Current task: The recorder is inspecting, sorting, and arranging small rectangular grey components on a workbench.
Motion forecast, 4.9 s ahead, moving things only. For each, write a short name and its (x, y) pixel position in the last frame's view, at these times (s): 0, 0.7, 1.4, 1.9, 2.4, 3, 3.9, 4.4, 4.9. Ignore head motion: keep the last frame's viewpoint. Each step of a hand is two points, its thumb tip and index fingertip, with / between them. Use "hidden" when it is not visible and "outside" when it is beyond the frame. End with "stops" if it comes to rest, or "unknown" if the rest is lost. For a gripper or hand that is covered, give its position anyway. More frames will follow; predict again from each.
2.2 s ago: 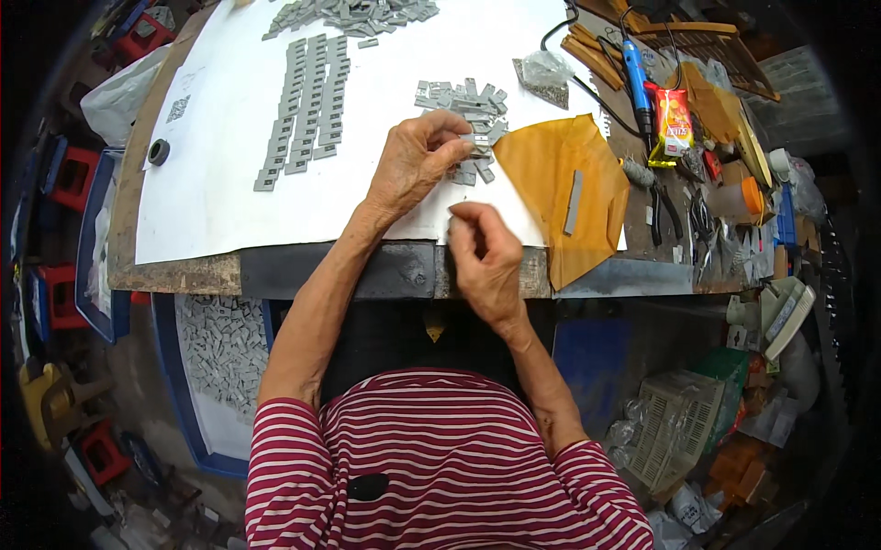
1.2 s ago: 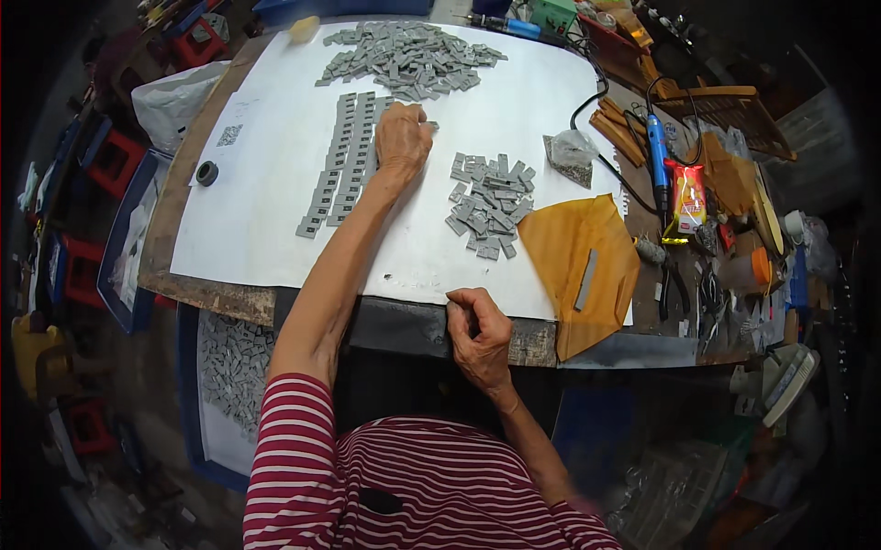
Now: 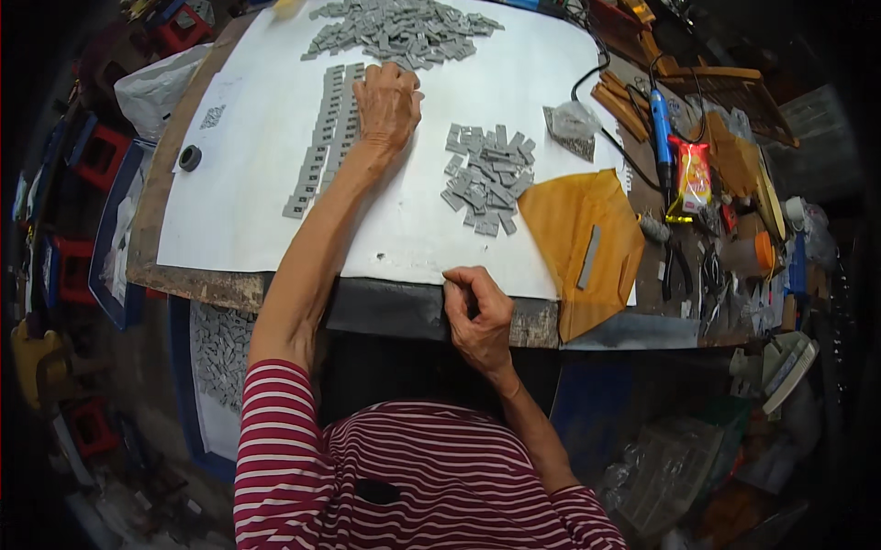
small grey rectangular component: hidden hidden hidden hidden (480, 182) (485, 189) (496, 193) (495, 196) (496, 200)
left hand: (416, 98)/(414, 90) (452, 150)/(456, 142) (450, 153)/(451, 147) (454, 162)/(456, 155) (471, 184)/(473, 178) (480, 195)/(486, 184) (493, 205)/(506, 186) (491, 197)/(491, 190) (490, 199)/(496, 191)
right hand: (450, 284)/(449, 277) (449, 283)/(449, 277) (449, 282)/(450, 276) (450, 288)/(451, 280) (581, 256)/(580, 249) (603, 226)/(604, 223) (606, 227)/(612, 226) (556, 239)/(555, 238) (514, 229)/(512, 221)

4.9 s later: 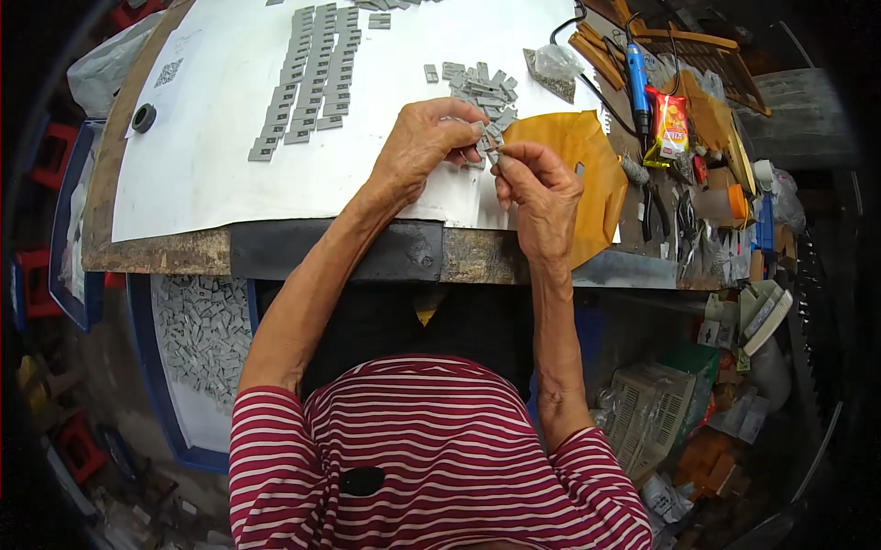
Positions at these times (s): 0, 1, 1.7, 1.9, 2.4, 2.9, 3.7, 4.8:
small grey rectangular component: (483, 132) (484, 139) (483, 140) (487, 139) (489, 141) (486, 144) stops
left hand: (477, 130)/(482, 123) (476, 134)/(479, 135) (480, 136)/(481, 137) (481, 132)/(481, 135) (482, 137)/(483, 137) (480, 138)/(479, 139) stops
right hand: (504, 159)/(502, 152) (490, 150)/(494, 149) (490, 147)/(490, 144) (493, 147)/(491, 146) (503, 145)/(497, 151) (510, 150)/(497, 153) (499, 155)/(491, 163) (503, 155)/(491, 156)

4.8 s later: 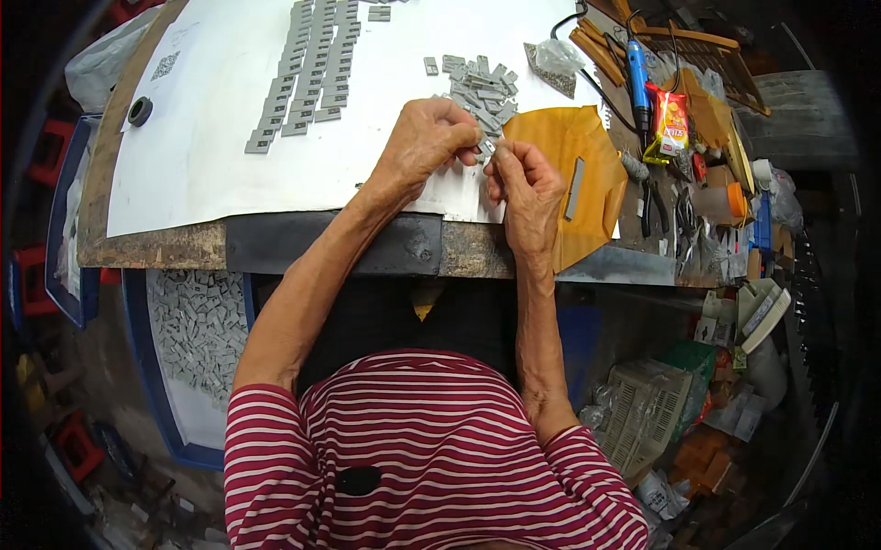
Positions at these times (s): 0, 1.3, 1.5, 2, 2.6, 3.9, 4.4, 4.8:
right hand: (504, 149)/(491, 150) (491, 160)/(487, 166) (490, 160)/(485, 165) (492, 160)/(487, 166) (493, 157)/(485, 158) (497, 154)/(487, 154) unknown

